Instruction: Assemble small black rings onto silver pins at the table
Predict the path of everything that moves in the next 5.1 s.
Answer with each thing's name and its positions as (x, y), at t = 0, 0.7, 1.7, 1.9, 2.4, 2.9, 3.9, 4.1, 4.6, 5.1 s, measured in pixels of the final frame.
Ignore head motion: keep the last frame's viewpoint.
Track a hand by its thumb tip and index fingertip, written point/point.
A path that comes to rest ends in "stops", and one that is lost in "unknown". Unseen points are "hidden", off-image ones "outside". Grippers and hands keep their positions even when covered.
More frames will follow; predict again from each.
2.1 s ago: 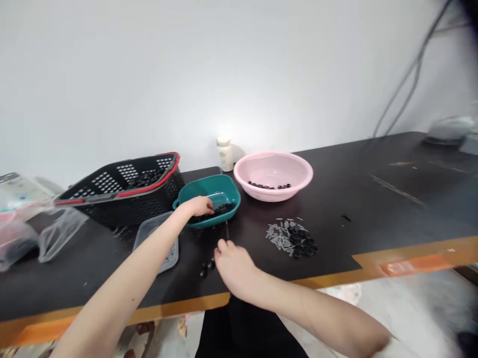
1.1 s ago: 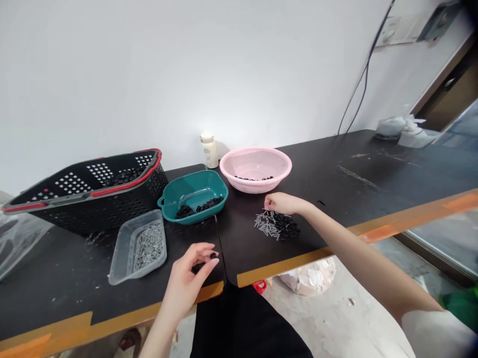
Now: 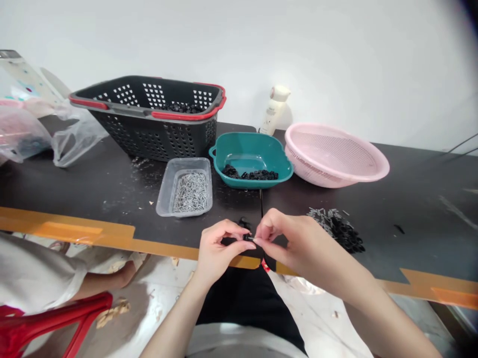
small black wheel piece: (246, 237) (241, 235) (244, 229) (244, 229) (244, 229) (240, 225) (267, 227) (285, 235) (348, 309) hidden
silver pin: (252, 239) hidden hidden hidden (250, 228) hidden hidden hidden hidden hidden
small black ring: hidden hidden hidden hidden (260, 229) (266, 213) (273, 225) (294, 237) (359, 309) hidden
left hand: (255, 244)/(248, 236) (251, 243)/(243, 236) (247, 231)/(246, 224) (248, 232)/(247, 225) (248, 233)/(245, 227) (245, 229)/(241, 222) (273, 231)/(271, 224) (290, 242)/(286, 233) (359, 318)/(351, 300) unknown
right hand: (258, 239)/(264, 242) (253, 239)/(271, 251) (334, 218)/(336, 219) (336, 214)/(332, 215) (262, 221)/(258, 217) (268, 207)/(261, 205) (279, 217)/(276, 227) (303, 229)/(294, 238) (374, 310)/(348, 296) unknown

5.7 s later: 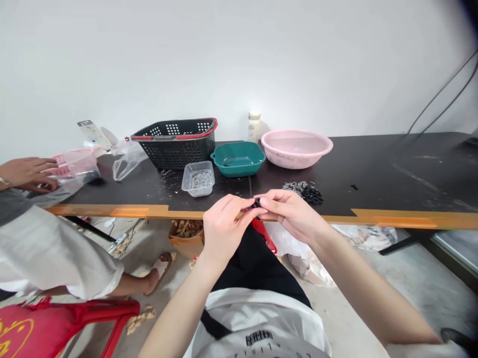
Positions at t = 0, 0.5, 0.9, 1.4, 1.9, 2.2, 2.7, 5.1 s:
small black wheel piece: (255, 204) (244, 194) (241, 193) (238, 191) (241, 198) (245, 202) (246, 203) hidden
small black ring: (258, 202) (248, 194) (243, 193) (240, 191) (243, 199) (248, 202) (248, 203) hidden
left hand: (263, 208)/(255, 205) (255, 199)/(247, 193) (243, 195)/(242, 187) (238, 194)/(238, 188) (246, 202)/(243, 194) (250, 206)/(246, 196) (251, 208)/(247, 198) unknown
right hand: (259, 200)/(263, 204) (246, 201)/(243, 195) (243, 193)/(241, 193) (240, 195)/(239, 185) (244, 203)/(240, 199) (248, 205)/(244, 204) (249, 207)/(244, 206) unknown

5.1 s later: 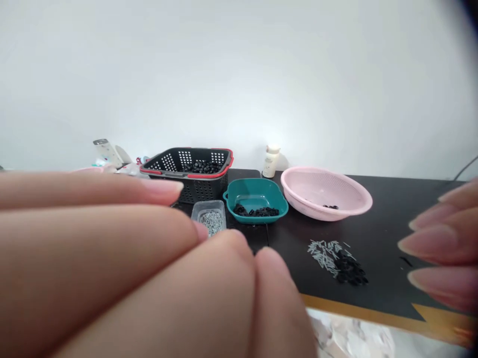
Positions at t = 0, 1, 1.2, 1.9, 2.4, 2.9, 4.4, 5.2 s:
small black wheel piece: hidden hidden hidden hidden (245, 260) (251, 255) (281, 273) (283, 261)
silver pin: hidden hidden hidden hidden hidden (257, 255) (285, 274) (287, 262)

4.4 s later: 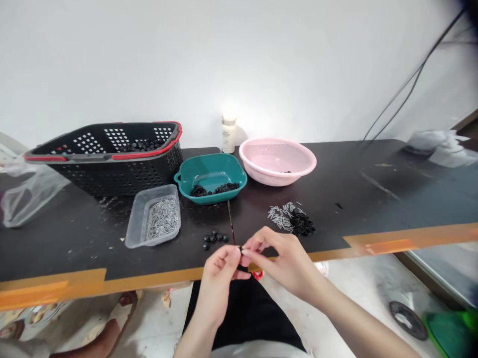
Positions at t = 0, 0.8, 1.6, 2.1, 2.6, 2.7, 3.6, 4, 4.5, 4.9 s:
small black wheel piece: (240, 250) (243, 237) (219, 242) (205, 252) (205, 266) (204, 264) (215, 278) (210, 282) (214, 273) (214, 275)
silver pin: (244, 250) (246, 236) hidden hidden hidden hidden hidden hidden hidden hidden
small black ring: hidden (296, 210) (226, 234) (210, 248) (209, 267) (208, 265) (219, 280) (215, 283) (217, 273) (217, 276)
left hand: (242, 248)/(246, 256) (243, 235)/(241, 235) (222, 247)/(218, 239) (207, 258)/(205, 251) (221, 270)/(206, 255) (221, 270)/(206, 253) (219, 277)/(214, 273) (219, 289)/(219, 268) (219, 276)/(219, 263) (219, 282)/(219, 267)
right hand: (246, 253)/(250, 255) (299, 212)/(293, 211) (230, 232)/(222, 227) (212, 253)/(209, 241) (207, 271)/(199, 261) (206, 267)/(200, 260) (218, 286)/(208, 279) (214, 292)/(214, 298) (221, 284)/(213, 267) (216, 283)/(210, 275)

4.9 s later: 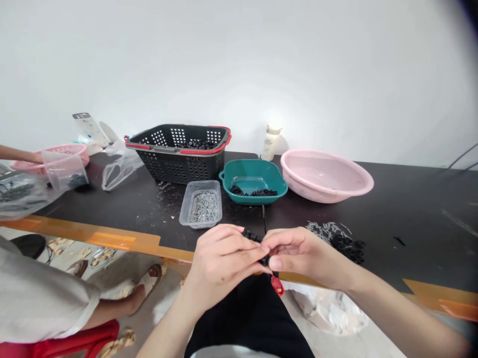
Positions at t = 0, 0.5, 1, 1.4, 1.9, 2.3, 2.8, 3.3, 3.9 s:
small black wheel piece: (265, 260) (267, 276) (264, 262) hidden hidden hidden hidden hidden hidden
small black ring: (268, 262) (269, 278) (266, 263) hidden hidden hidden hidden hidden hidden
small black wheel piece: hidden hidden hidden hidden hidden (275, 190) (264, 243) (246, 226) (251, 226)
silver pin: hidden hidden hidden hidden hidden hidden hidden (263, 231) (254, 227)
left hand: (273, 265)/(271, 255) (280, 291)/(272, 267) (267, 264)/(268, 253) (246, 190)/(244, 190) (251, 194)/(247, 193) (278, 193)/(276, 191) (266, 247)/(266, 242) (246, 225)/(248, 224) (250, 225)/(253, 226)
right hand: (267, 267)/(259, 260) (272, 284)/(265, 276) (266, 267)/(264, 272) (268, 231)/(262, 232) (295, 220)/(283, 219) (347, 222)/(347, 224) (342, 225)/(345, 229) (265, 233)/(268, 233) (258, 231)/(270, 240)

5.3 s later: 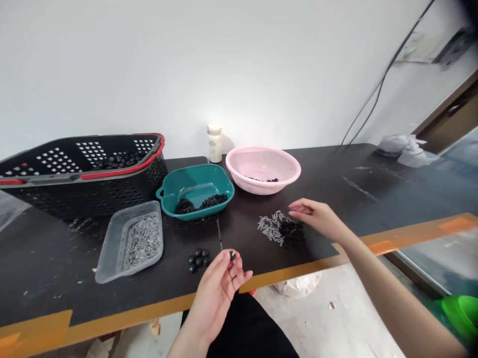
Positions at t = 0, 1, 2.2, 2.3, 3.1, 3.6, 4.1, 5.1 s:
small black wheel piece: (232, 256) (209, 252) (182, 271) (184, 271) (186, 269) (186, 272) (189, 270) (192, 278)
small black ring: hidden (235, 226) (189, 262) (190, 261) (191, 264) (190, 268) (192, 268) (196, 278)
left hand: (234, 254)/(236, 257) (210, 254)/(207, 245) (181, 280)/(185, 269) (182, 279)/(186, 270) (193, 271)/(187, 264) (188, 278)/(184, 273) (192, 276)/(190, 270) (192, 283)/(193, 269)
right hand: (288, 214)/(288, 213) (236, 233)/(231, 220) (187, 271)/(190, 252) (188, 269)/(190, 252) (190, 265)/(188, 253) (191, 263)/(187, 255) (191, 267)/(189, 259) (198, 282)/(194, 275)

